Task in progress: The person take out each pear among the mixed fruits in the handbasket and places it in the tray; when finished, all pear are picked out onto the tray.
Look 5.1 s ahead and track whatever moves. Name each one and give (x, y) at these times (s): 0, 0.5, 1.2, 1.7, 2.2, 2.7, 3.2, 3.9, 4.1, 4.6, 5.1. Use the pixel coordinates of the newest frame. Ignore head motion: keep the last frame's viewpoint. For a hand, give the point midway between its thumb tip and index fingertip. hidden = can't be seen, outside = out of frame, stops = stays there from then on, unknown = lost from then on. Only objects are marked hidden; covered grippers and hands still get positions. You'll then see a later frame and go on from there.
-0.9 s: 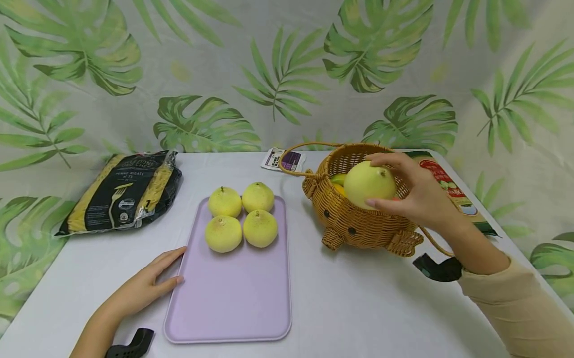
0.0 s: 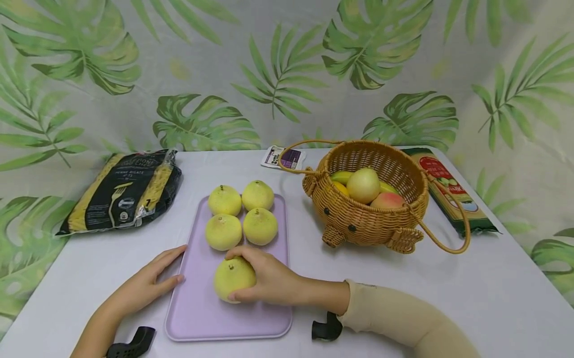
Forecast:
yellow-green pear: (235, 279) (222, 272) stops
right hand: (232, 274) (219, 267) (253, 236) (363, 170) (393, 134) (384, 144) (370, 157) (366, 166) (365, 168) (363, 173) (363, 175)

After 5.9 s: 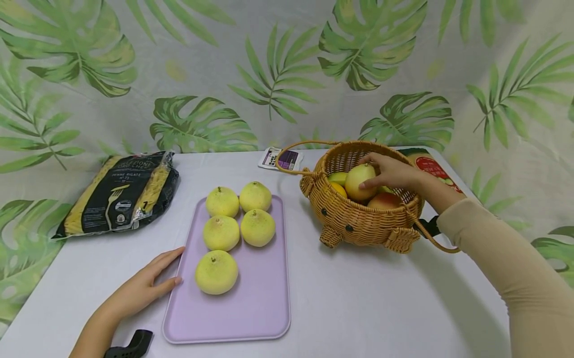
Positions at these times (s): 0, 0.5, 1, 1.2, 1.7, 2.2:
yellow-green pear: (361, 182) (372, 164) (364, 168) (332, 200) (277, 266) (265, 266)
right hand: (361, 175) (371, 157) (364, 162) (335, 194) (278, 260) (266, 262)

